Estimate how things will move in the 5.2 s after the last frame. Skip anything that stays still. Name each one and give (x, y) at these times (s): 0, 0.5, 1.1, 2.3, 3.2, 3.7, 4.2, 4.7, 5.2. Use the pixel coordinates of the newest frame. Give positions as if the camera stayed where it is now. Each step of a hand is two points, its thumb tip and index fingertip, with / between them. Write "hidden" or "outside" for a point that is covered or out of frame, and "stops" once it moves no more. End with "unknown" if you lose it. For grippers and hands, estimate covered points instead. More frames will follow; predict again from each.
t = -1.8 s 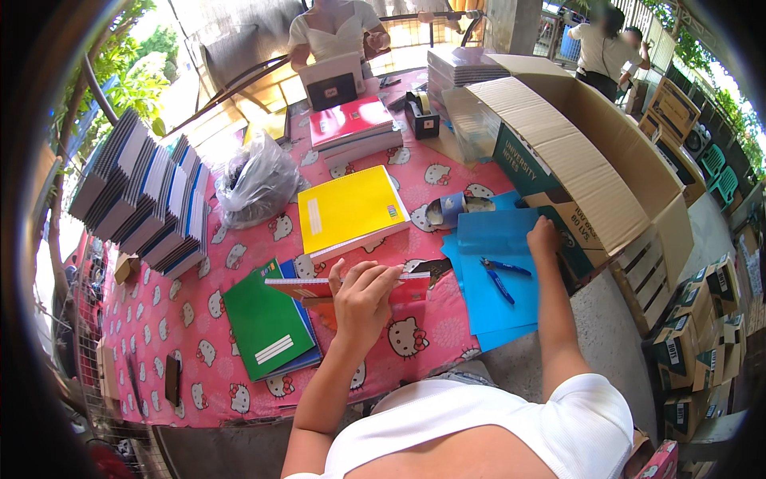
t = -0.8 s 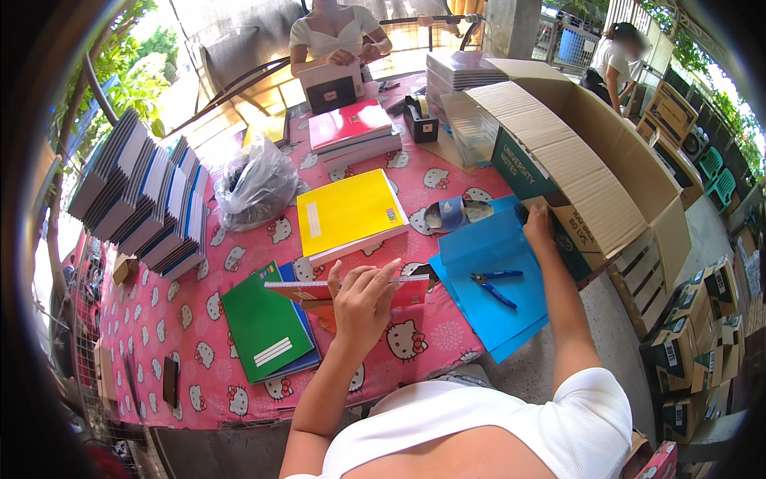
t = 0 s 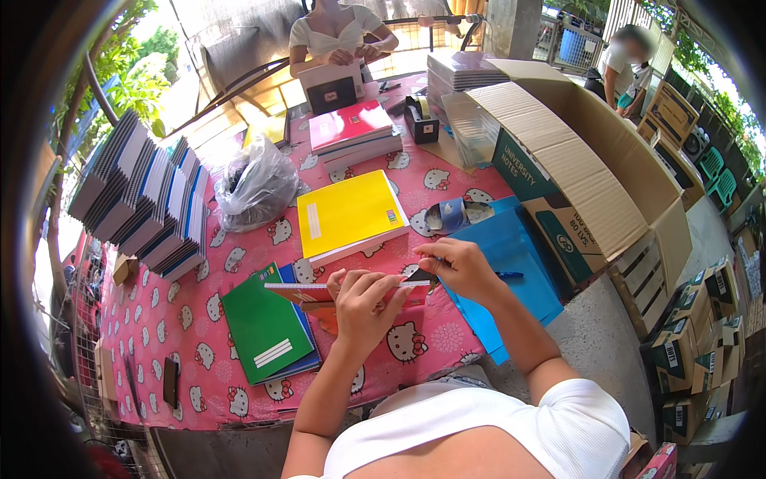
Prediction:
left hand: (406, 288)/(397, 279) (406, 288)/(398, 280) (406, 289)/(397, 281) (408, 295)/(409, 287) (404, 307)/(406, 301) (405, 309)/(407, 302) (408, 312)/(409, 303) stops
right hand: (418, 262)/(419, 251) (423, 264)/(425, 264) (424, 273)/(426, 273) (420, 293)/(414, 289) (417, 307)/(406, 303) (418, 309)/(407, 305) (419, 309)/(409, 305) (416, 313)/(406, 306) (420, 319)/(412, 309)

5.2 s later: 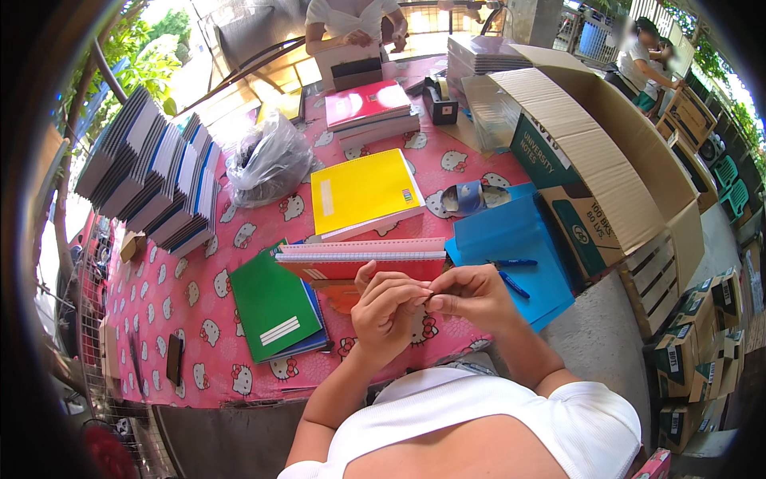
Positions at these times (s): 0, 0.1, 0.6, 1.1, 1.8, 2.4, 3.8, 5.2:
left hand: (425, 294)/(427, 289) (428, 291)/(428, 281) (419, 258)/(414, 241) (418, 254)/(413, 246) (418, 254)/(412, 250) (425, 260)/(414, 253) stops
right hand: (435, 301)/(427, 290) (439, 295)/(432, 284) (437, 306)/(451, 242) (424, 312)/(452, 244) (433, 302)/(450, 244) (455, 259)/(459, 250) (449, 268)/(443, 257) (447, 258)/(442, 250)

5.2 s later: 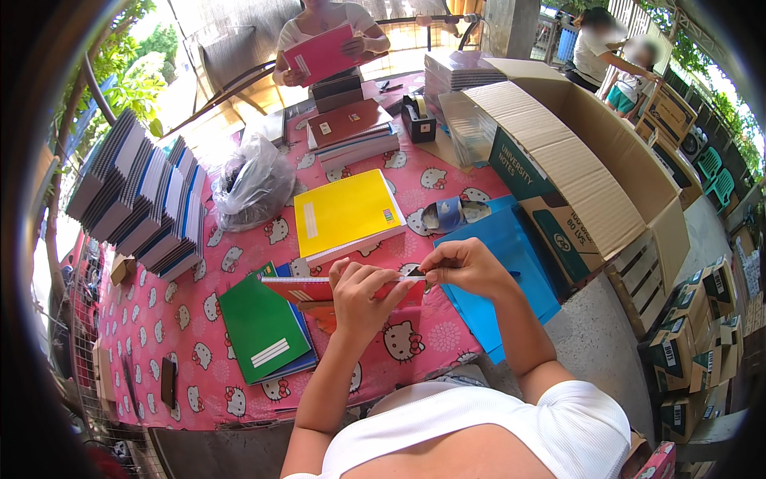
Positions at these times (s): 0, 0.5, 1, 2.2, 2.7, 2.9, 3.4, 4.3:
red notebook: (342, 289) (342, 289) (342, 290) (345, 301) (346, 306) (346, 303) (343, 294) (343, 293)
left hand: (409, 282)/(395, 278) (410, 283)/(395, 279) (409, 282)/(395, 279) (407, 311)/(406, 301) (411, 323)/(407, 311) (412, 318)/(406, 308) (408, 288)/(400, 276) (402, 285)/(397, 276)
right hand: (427, 276)/(423, 267) (426, 280)/(421, 272) (425, 274)/(420, 268) (434, 297)/(424, 284) (437, 315)/(427, 306) (436, 311)/(429, 304) (432, 285)/(431, 269) (440, 276)/(432, 262)

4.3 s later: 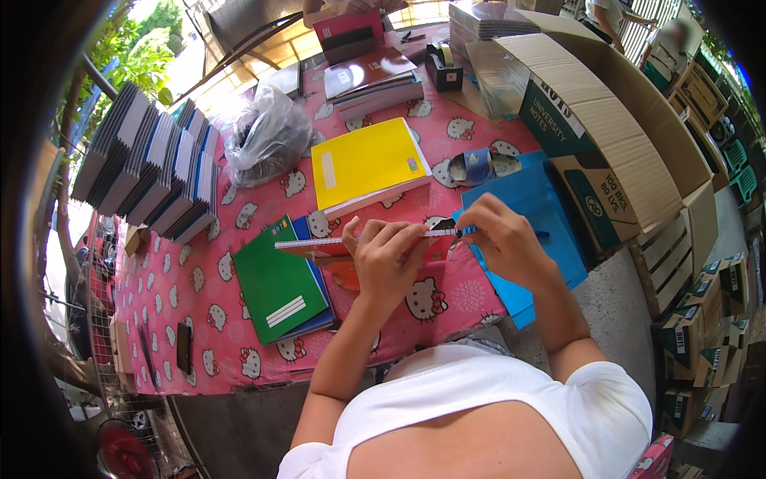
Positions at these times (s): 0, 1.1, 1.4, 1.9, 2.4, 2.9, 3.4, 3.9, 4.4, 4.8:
black spiral binding coil: (481, 231) (488, 237) (490, 239) (481, 236) (482, 235) (475, 233) (462, 238) (461, 235) stops
blue slide sandal: (483, 166) (483, 166) (483, 166) (483, 166) (483, 166) (483, 165) (466, 148) (462, 183) (461, 192) (423, 207)
left hand: (428, 240)/(423, 230) (426, 239)/(424, 230) (425, 240)/(424, 227) (421, 241)/(411, 219) (420, 243)/(412, 222) (414, 246)/(401, 230) (415, 245)/(397, 238) (413, 245)/(387, 217) (406, 242)/(374, 208) (404, 242)/(374, 212)
right hand: (470, 231)/(462, 215) (463, 239)/(453, 224) (459, 236)/(451, 225) (441, 237)/(443, 225) (438, 232)/(441, 221) (499, 171)/(495, 151) (472, 172)/(472, 147) (463, 223)/(434, 185) (456, 216)/(430, 188) (442, 232)/(408, 194)

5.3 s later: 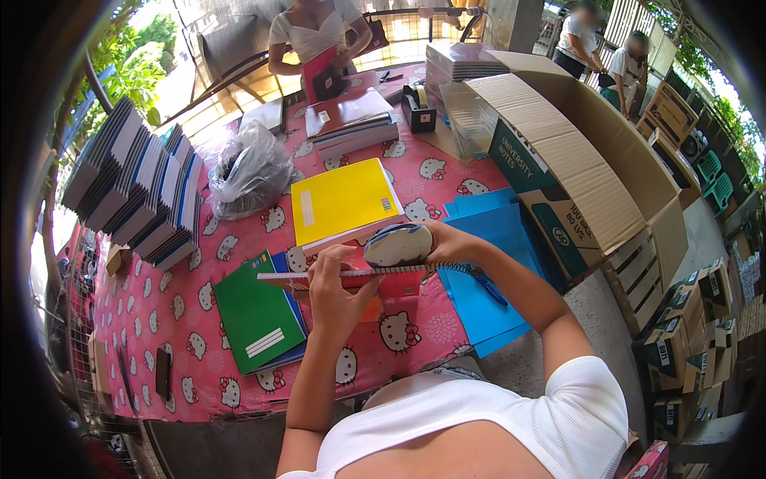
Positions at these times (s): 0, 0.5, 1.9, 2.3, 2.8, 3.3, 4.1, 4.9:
black spiral binding coil: (426, 267) (424, 269) (419, 262) (415, 261) (413, 257) (399, 258) (371, 292) (376, 279)
blue slide sandal: (400, 245) (400, 249) (406, 225) (366, 234) (345, 227) (333, 220) (296, 249) (303, 245)
left hand: (379, 276)/(353, 251) (380, 278)/(363, 272) (346, 278)/(326, 257) (336, 281)/(315, 269) (323, 273)/(296, 259) (307, 275)/(280, 262) (272, 279)/(261, 264) (275, 278)/(265, 262)
right hand: (420, 271)/(391, 238) (424, 272)/(395, 242) (401, 255)/(380, 228) (390, 257)/(362, 234) (364, 253)/(339, 229) (347, 253)/(319, 227) (317, 267)/(288, 239) (324, 267)/(302, 240)

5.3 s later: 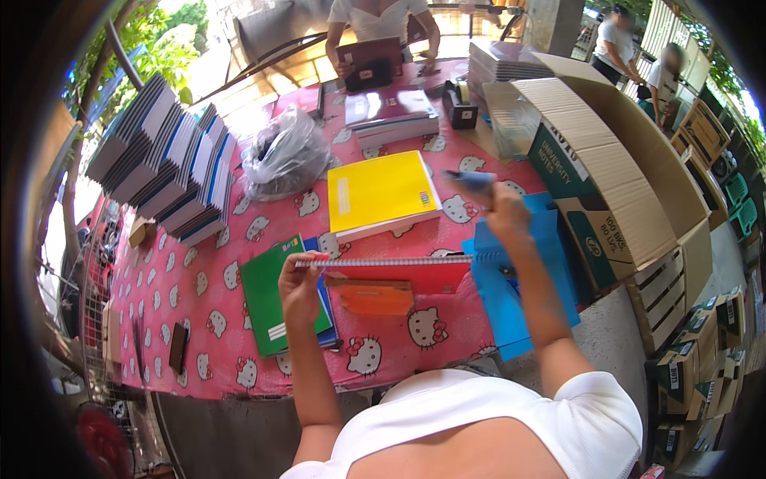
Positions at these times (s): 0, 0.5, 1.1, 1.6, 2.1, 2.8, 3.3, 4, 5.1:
red notebook: (385, 273) (388, 279) (341, 264) (341, 285) (344, 287) (308, 267) (235, 302) (271, 304) (271, 304)
black spiral binding coil: (405, 261) (400, 258) (352, 228) (400, 275) (399, 275) (310, 229) (269, 295) hidden hidden
blue slide sandal: (475, 186) (493, 215) stops
blue-handled pliers: (511, 275) (511, 275) (511, 275) (505, 280) (426, 326) (489, 260) hidden hidden hidden
left hand: (319, 263)/(309, 253) (322, 269)/(313, 258) (286, 252)/(266, 244) (400, 310)/(390, 302) (392, 312)/(387, 306) (264, 261)/(256, 260) (228, 205)/(227, 197) (320, 256)/(317, 246) (342, 241)/(342, 237)
right hand: (482, 210)/(490, 191) (473, 201)/(483, 181) (514, 272)/(531, 256) (494, 286)/(499, 267) (425, 341)/(426, 313) (479, 272)/(487, 256) (403, 230)/(396, 216) (345, 233)/(336, 235) (348, 231)/(336, 228)

